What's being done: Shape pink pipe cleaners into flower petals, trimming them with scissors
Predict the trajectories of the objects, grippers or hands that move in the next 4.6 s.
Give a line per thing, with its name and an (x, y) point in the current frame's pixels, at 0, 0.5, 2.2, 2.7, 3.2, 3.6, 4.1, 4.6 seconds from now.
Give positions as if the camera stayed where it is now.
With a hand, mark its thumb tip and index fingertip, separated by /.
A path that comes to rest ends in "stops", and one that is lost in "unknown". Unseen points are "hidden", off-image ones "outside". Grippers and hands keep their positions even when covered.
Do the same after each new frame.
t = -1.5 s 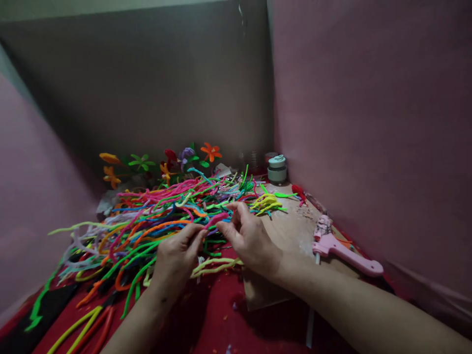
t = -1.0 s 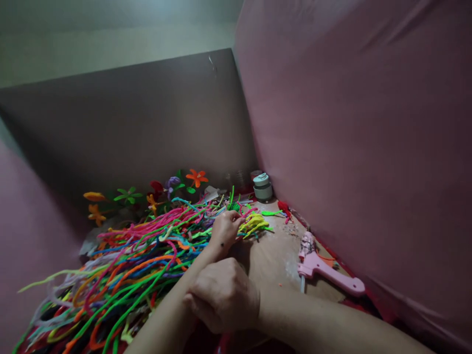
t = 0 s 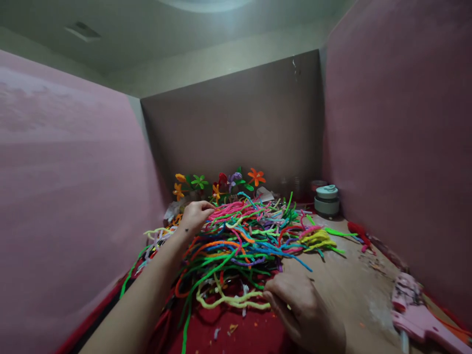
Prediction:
long pink pipe cleaner: (225, 208) (229, 205) (187, 168) (186, 181) (185, 195) (157, 191) (205, 221) (237, 261)
left hand: (215, 209)/(217, 211) (225, 202)/(225, 206) (182, 166)/(180, 165) unknown
right hand: (271, 296)/(269, 304) (271, 293)/(268, 301) (274, 285)/(271, 294) (256, 251)/(250, 252) (214, 208)/(209, 207) (217, 210)/(208, 202) (243, 202)/(232, 207) (321, 207)/(315, 223)

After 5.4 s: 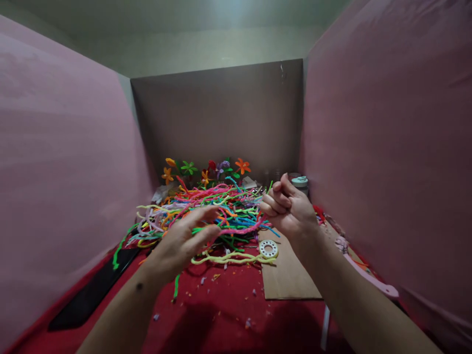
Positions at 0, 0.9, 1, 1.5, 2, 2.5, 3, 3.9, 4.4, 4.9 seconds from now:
long pink pipe cleaner: (230, 231) (258, 241) (256, 241) (259, 238) (247, 227) (246, 227) (256, 214) (242, 226) (238, 231) (235, 231)
left hand: (215, 231)/(214, 213) (253, 270)/(254, 284) (248, 263)/(249, 277) (245, 267)/(248, 277) (230, 245)/(229, 257) (220, 253)/(221, 261) (243, 235)/(241, 249) (230, 206)/(219, 194) (229, 208)/(221, 201) (228, 210)/(219, 201)
right hand: (284, 175)/(283, 189) (273, 190)/(277, 200) (275, 187)/(278, 196) (281, 187)/(285, 195) (281, 184)/(273, 187) (277, 190)/(274, 193) (263, 205)/(256, 207) (250, 225)/(249, 231) (246, 236)/(238, 238) (242, 236)/(233, 234)

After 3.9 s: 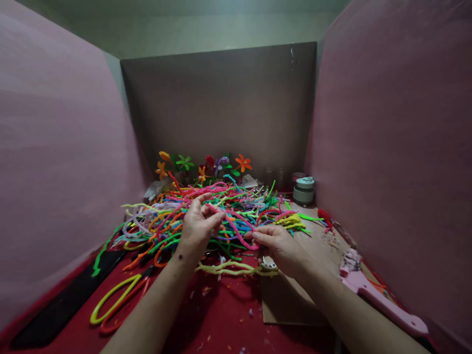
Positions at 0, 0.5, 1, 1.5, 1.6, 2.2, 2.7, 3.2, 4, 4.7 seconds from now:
long pink pipe cleaner: (240, 235) (235, 241) (231, 241) (240, 238) (241, 240) (248, 232) (253, 243) (247, 244) (238, 239) (237, 228)
left hand: (226, 211)/(215, 196) (225, 213)/(217, 204) (224, 215)/(214, 205) (222, 220)/(224, 216) (231, 226)/(235, 223) (238, 230)/(241, 231) (250, 240)/(250, 243) (246, 234)/(250, 234) (240, 229)/(242, 230) (246, 239)/(244, 237)
right hand: (250, 235)/(248, 241) (244, 249)/(235, 249) (239, 247)/(229, 243) (247, 232)/(240, 230) (247, 233)/(241, 230) (255, 229)/(251, 227) (261, 221)/(254, 220) (255, 230)/(249, 235) (242, 256)/(238, 249) (243, 247)/(244, 256)

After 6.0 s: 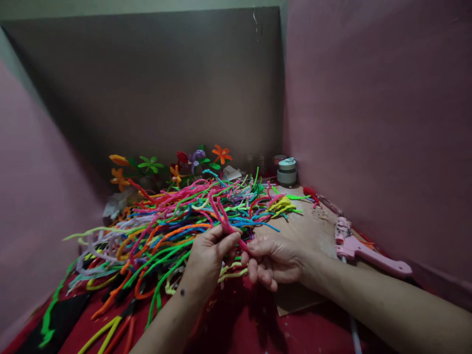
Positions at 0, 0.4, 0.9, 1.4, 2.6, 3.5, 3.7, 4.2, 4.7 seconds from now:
long pink pipe cleaner: (226, 225) (222, 223) (227, 228) (229, 220) (265, 189) (241, 216) (240, 217) (244, 226) (246, 233)
left hand: (241, 233)/(241, 237) (242, 240)/(241, 247) (242, 242)/(240, 252) (241, 229)/(234, 245) (285, 249)/(285, 253) (248, 227)/(245, 235) (252, 231)/(246, 234) (248, 240)/(251, 239) (249, 244)/(252, 251)
right hand: (246, 248)/(244, 262) (247, 246)/(243, 264) (243, 259)/(247, 262) (247, 250)/(248, 253) (262, 207)/(264, 203) (251, 239)/(258, 242) (254, 240)/(257, 243) (253, 246)/(258, 247) (254, 250)/(255, 253)

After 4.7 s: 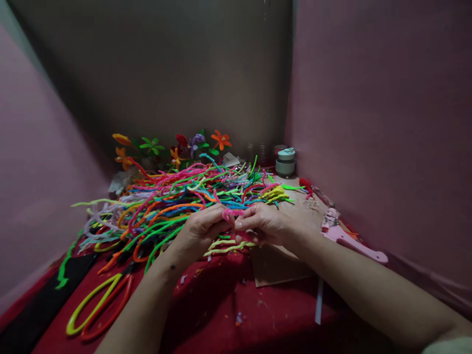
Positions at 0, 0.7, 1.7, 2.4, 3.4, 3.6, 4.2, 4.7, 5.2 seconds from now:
long pink pipe cleaner: (231, 214) (231, 214) (253, 238) (225, 229) (238, 198) (241, 198) (237, 199) (248, 202) (235, 222)
left hand: (232, 224)/(235, 231) (234, 221)/(238, 228) (226, 235)/(232, 239) (232, 220)/(229, 238) (238, 211)/(232, 222) (235, 215)/(238, 215) (230, 215)/(233, 214) (233, 210)/(230, 220) (238, 216)/(229, 224)
right hand: (237, 230)/(239, 233) (238, 229)/(240, 231) (240, 234)/(242, 236) (241, 228)/(236, 235) (243, 221)/(242, 229) (239, 217)/(239, 227) (235, 213)/(245, 224) (238, 212)/(238, 219) (239, 224)/(242, 233)

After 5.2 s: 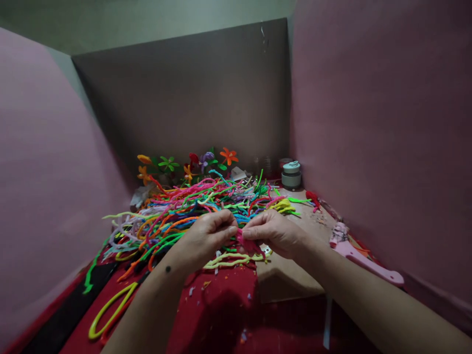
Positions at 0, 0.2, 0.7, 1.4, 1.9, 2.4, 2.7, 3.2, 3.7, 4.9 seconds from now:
long pink pipe cleaner: (240, 235) (241, 231) (239, 245) (241, 241) (251, 256) (243, 259) (246, 231) (252, 216) (249, 218) (250, 223)
left hand: (242, 229)/(234, 237) (243, 223)/(238, 231) (241, 226)/(233, 234) (237, 226)/(237, 229) (237, 229)/(239, 234) (243, 231)/(240, 238) (243, 219)/(246, 228) (253, 225)/(259, 235) (255, 227)/(255, 239) (255, 228)/(255, 240)
right hand: (243, 237)/(245, 246) (242, 234)/(244, 240) (239, 235)/(241, 243) (235, 238)/(236, 244) (237, 241)/(240, 250) (237, 242)/(238, 249) (243, 223)/(243, 226) (249, 213)/(247, 216) (247, 215)/(245, 216) (251, 211)/(251, 217)

